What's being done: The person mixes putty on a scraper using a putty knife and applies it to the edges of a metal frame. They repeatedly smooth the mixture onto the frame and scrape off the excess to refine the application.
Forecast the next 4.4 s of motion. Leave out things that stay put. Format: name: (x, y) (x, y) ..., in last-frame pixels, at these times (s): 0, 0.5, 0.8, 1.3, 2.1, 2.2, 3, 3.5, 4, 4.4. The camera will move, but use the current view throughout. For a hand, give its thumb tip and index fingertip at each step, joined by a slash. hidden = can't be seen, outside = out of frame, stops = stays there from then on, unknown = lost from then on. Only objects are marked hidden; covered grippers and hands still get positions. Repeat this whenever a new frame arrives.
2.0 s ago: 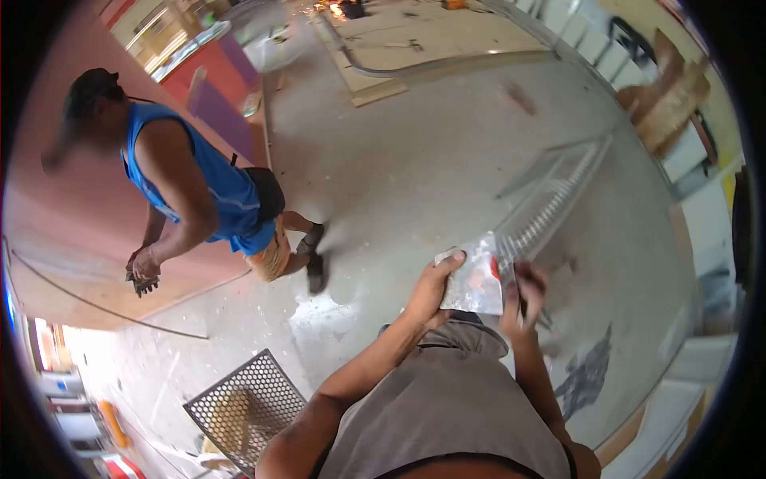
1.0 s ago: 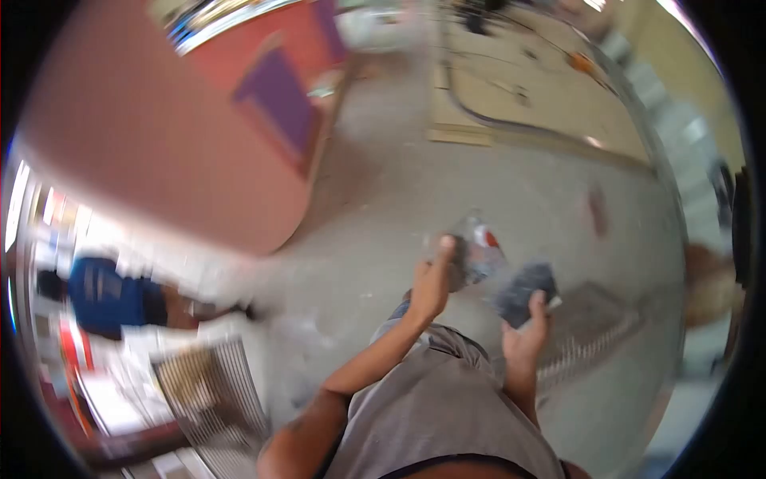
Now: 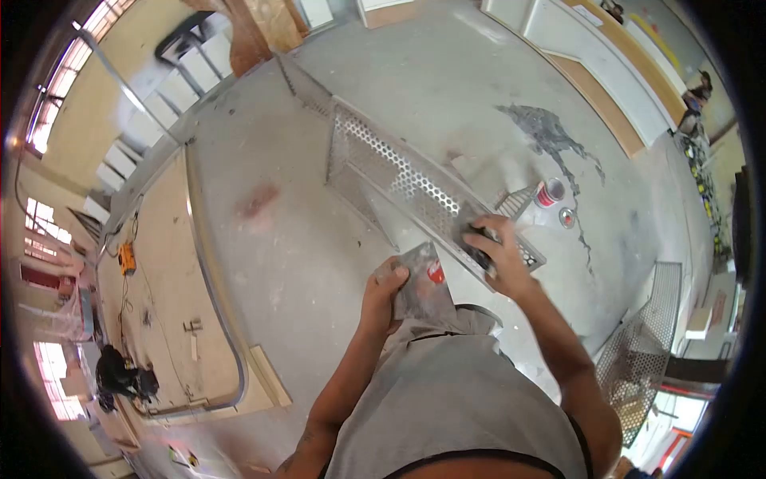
putty-stained metal scraper: (424, 285) (449, 235) (400, 212) (385, 215) (442, 335) (451, 339) (477, 390) (476, 386) (484, 377) (503, 345)
wide steel putty knife: (476, 243) (493, 262) (448, 250) (416, 263) (482, 352) (444, 387) (509, 415) (502, 394) (512, 405) (526, 367)
left hand: (404, 267)/(415, 258) (449, 219)/(459, 221) (400, 193)/(416, 197) (380, 188)/(401, 193) (450, 311)/(460, 321) (459, 324)/(468, 333) (468, 393)/(485, 392) (488, 367)/(495, 372) (494, 366)/(497, 367) (512, 332)/(512, 336)
right hand: (476, 263)/(463, 240) (502, 284)/(485, 269) (447, 281)/(433, 251) (401, 285)/(408, 255) (463, 354)/(480, 349) (448, 374)/(460, 376) (515, 431)/(518, 422) (486, 405)/(505, 395) (497, 430)/(496, 418) (510, 392)/(516, 372)

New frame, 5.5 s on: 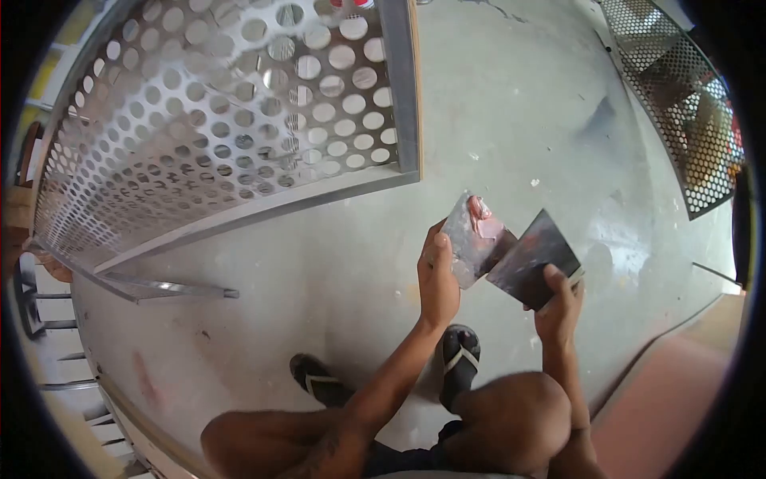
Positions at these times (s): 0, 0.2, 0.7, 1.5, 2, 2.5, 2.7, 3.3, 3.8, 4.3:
putty-stained metal scraper: (472, 237) (477, 264) (452, 285) (440, 283) (453, 285) (455, 266) (478, 276) (473, 287) (452, 281) (460, 292)
wide steel putty knife: (536, 261) (518, 257) (488, 311) (487, 279) (498, 311) (525, 279) (518, 263) (527, 257) (508, 281) (491, 290)
left hand: (438, 233)/(458, 218) (468, 264)/(476, 246) (436, 267)/(457, 257) (428, 270)/(439, 262) (431, 265)/(456, 258) (424, 260)/(438, 242) (470, 281)/(475, 263) (451, 269)/(465, 262) (444, 270)/(450, 263) (437, 273)/(453, 260)
right hand: (558, 265)/(547, 253) (532, 262)/(526, 252) (486, 311)/(489, 300) (513, 306)/(488, 299) (494, 320)/(487, 316) (540, 281)/(539, 266) (535, 264)/(530, 251) (519, 275)/(519, 263) (519, 301)/(498, 301) (486, 307)/(483, 304)

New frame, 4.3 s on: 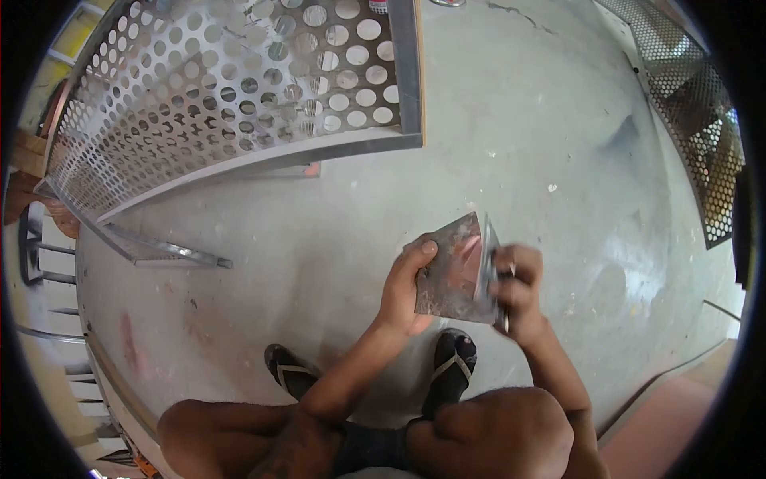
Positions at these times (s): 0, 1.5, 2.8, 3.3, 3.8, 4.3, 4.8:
putty-stained metal scraper: (455, 271) (469, 279) (422, 240) (420, 256) (418, 260) (415, 258) (406, 264)
wide steel putty knife: (491, 273) hidden (499, 220) (429, 149) (423, 140) (436, 133) (429, 143)
left hand: (429, 243)/(450, 233) (445, 248)/(463, 247) (410, 260)/(431, 238) (406, 275)/(424, 249) (405, 278)/(423, 255) (406, 275)/(420, 252) (405, 274)/(417, 249)
right hand: (483, 296)/(479, 285) (493, 261)/(500, 232) (508, 233)/(491, 205) (462, 181)/(419, 162) (457, 167)/(418, 154) (473, 159)/(433, 150) (465, 171)/(421, 154)

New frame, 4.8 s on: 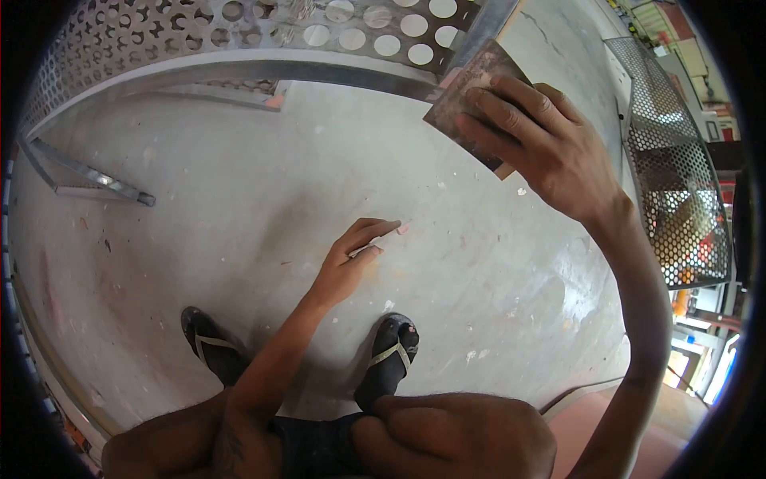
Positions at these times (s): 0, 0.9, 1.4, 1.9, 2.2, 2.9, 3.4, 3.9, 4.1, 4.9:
putty-stained metal scraper: (378, 239) (379, 225) (416, 252) (413, 208) (430, 215) (388, 219) (393, 225) (394, 224) (393, 225) (413, 234)
wide steel putty knife: (481, 108) (494, 106) (456, 251) (522, 236) (497, 235) (503, 87) (524, 76) (540, 55) (540, 34) (606, 70)
left hand: (375, 251)/(395, 224) (369, 248)/(384, 221) (388, 223)/(423, 214) (398, 229)/(410, 186) (408, 242)/(452, 206) (371, 244)/(398, 211) (374, 248)/(400, 218) (380, 244)/(403, 214) (380, 244)/(402, 214) (373, 210)/(412, 197)
right hand: (506, 155)/(472, 117) (523, 149)/(487, 120) (452, 275)/(441, 261) (551, 246)/(530, 234) (529, 252)/(503, 231) (527, 137)/(491, 102) (534, 128)/(507, 89) (553, 99)/(524, 68) (546, 88)/(529, 47) (598, 102)/(593, 69)

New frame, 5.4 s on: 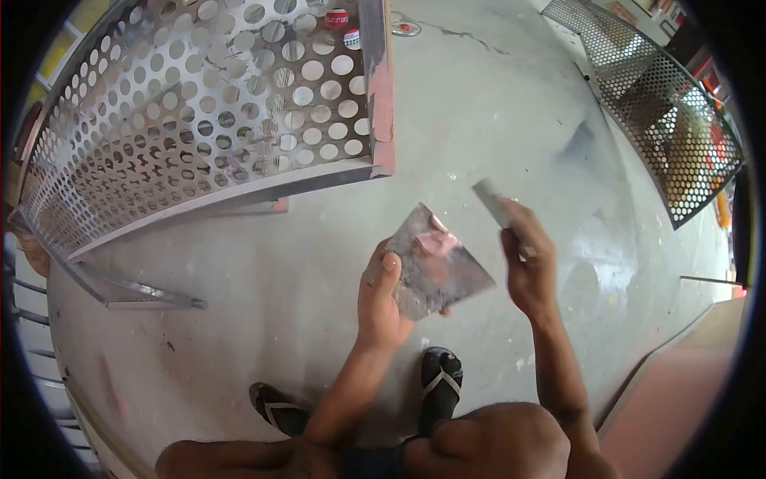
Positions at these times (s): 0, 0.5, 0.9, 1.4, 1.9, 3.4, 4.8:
putty-stained metal scraper: (433, 263) (408, 231) (372, 248) (337, 258) (326, 254) (348, 288) (329, 258)
wide steel putty knife: (499, 212) (498, 277) (411, 134) (394, 95) (397, 126) (421, 173) (396, 188)
left hand: (390, 258)/(415, 231) (387, 253)/(416, 228) (359, 263)/(389, 238) (337, 271)/(355, 246) (325, 268)/(339, 239) (299, 266)/(341, 246) (296, 245)/(318, 228)
right hand: (510, 234)/(501, 208) (528, 267)/(501, 258) (436, 174)/(407, 115) (411, 134)/(374, 84) (415, 162)/(375, 121) (430, 207)/(396, 166) (406, 217)/(375, 185)

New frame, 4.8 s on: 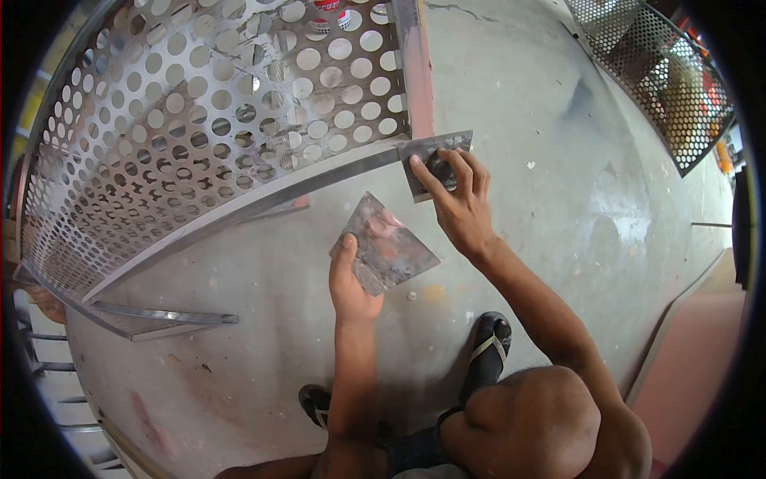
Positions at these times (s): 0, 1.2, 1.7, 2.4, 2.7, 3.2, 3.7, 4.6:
putty-stained metal scraper: (383, 245) (372, 255) (382, 248) (378, 242) (386, 244) (391, 244) (435, 250) (479, 244)
wide steel putty knife: (436, 164) (418, 32) (428, 115) (496, 153) (458, 177) (453, 78) (501, 286) (600, 159)
left hand: (346, 238)/(366, 216) (336, 244)/(361, 226) (354, 236)/(375, 224) (332, 234)/(359, 206) (345, 232)/(367, 210) (353, 232)/(371, 206) (402, 242)/(427, 217) (454, 238)/(472, 218)
right hand: (447, 192)/(416, 163) (430, 57)/(434, 51) (436, 129)/(443, 138) (504, 185)/(497, 164) (467, 196)/(462, 174) (470, 103)/(460, 84) (510, 250)/(505, 267) (602, 186)/(606, 159)

